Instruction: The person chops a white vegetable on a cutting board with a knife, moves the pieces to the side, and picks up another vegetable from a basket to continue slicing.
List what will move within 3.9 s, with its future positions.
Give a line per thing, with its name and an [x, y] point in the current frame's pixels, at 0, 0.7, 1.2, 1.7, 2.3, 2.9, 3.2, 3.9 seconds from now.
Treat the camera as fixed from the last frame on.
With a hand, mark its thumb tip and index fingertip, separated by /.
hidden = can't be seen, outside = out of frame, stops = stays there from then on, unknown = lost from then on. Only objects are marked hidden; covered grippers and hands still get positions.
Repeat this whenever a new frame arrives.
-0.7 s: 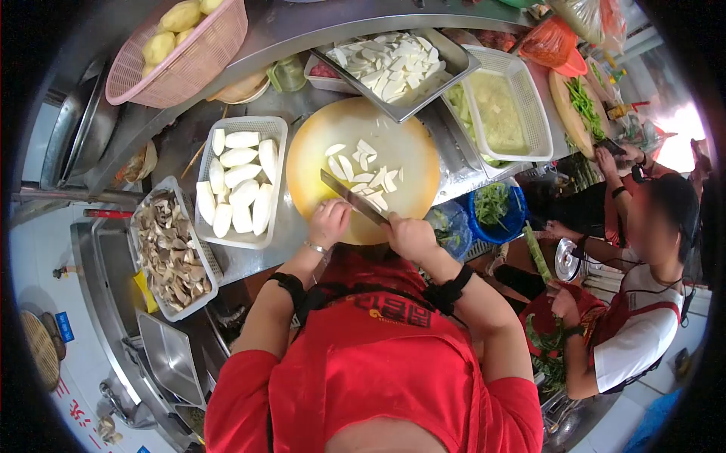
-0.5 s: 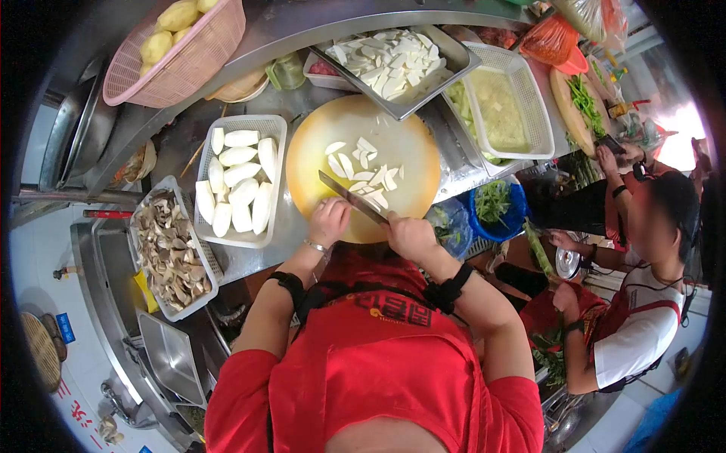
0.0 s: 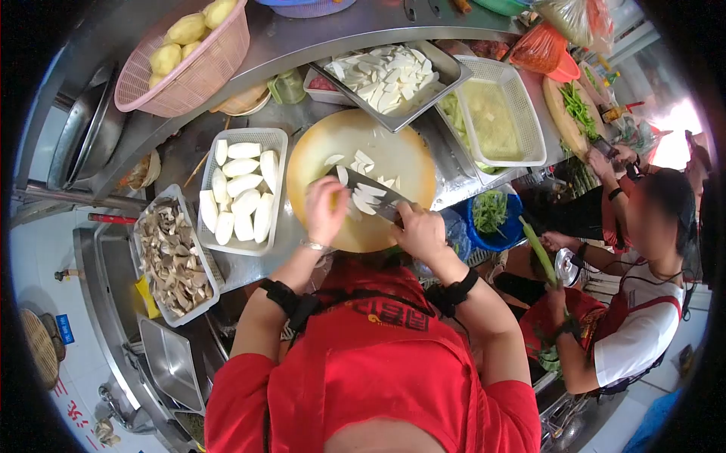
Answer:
cleaver with dark wooden handle: [370, 193] [420, 195] [382, 224] [460, 111] [417, 200] [375, 224] [422, 146] [403, 197]
bunch of white mushroom slices: [364, 185] [363, 189] [361, 178] [387, 73] [349, 176] [352, 199] [390, 92] [391, 79]
left hand: [345, 191]/[341, 187] [355, 175]/[345, 154] [379, 193]/[363, 173] [406, 64]/[404, 57] [359, 179]/[360, 167] [375, 206]/[351, 185] [405, 91]/[386, 65] [251, 175]/[247, 164]
right hand: [395, 224]/[403, 212] [445, 239]/[446, 239] [395, 245]/[392, 251] [469, 154]/[464, 160] [436, 235]/[431, 242] [393, 252]/[387, 256] [435, 194]/[433, 202] [425, 234]/[431, 237]

